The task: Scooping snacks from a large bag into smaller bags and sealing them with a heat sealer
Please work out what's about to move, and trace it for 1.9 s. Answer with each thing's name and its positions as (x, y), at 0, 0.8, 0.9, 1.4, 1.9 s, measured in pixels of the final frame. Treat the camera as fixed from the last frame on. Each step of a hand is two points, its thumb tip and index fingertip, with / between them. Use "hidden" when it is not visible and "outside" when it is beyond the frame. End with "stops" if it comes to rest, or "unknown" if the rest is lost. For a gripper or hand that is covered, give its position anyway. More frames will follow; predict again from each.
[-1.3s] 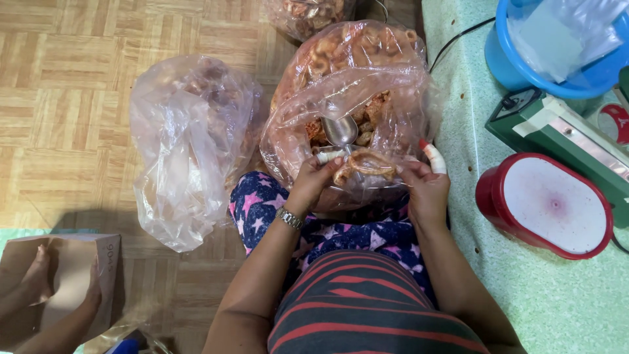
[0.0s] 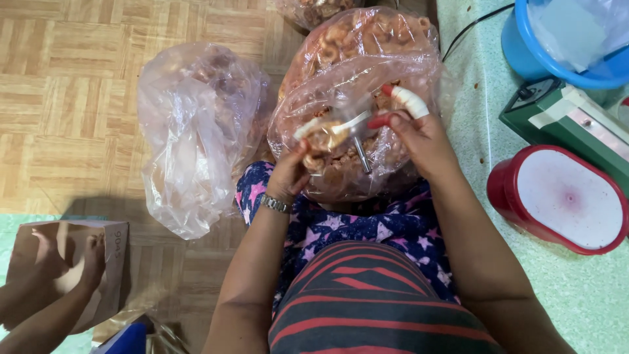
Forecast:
small clear bag of snacks: (332, 136) (289, 148) (290, 150) (288, 155) (321, 159)
left hand: (307, 144)/(314, 126) (268, 169)/(278, 155) (270, 173)/(277, 159) (268, 176)/(273, 161) (293, 180)/(292, 161)
right hand: (387, 125)/(390, 89) (352, 164)/(349, 151) (354, 158)/(352, 149) (326, 145)/(330, 146) (371, 136)/(385, 109)

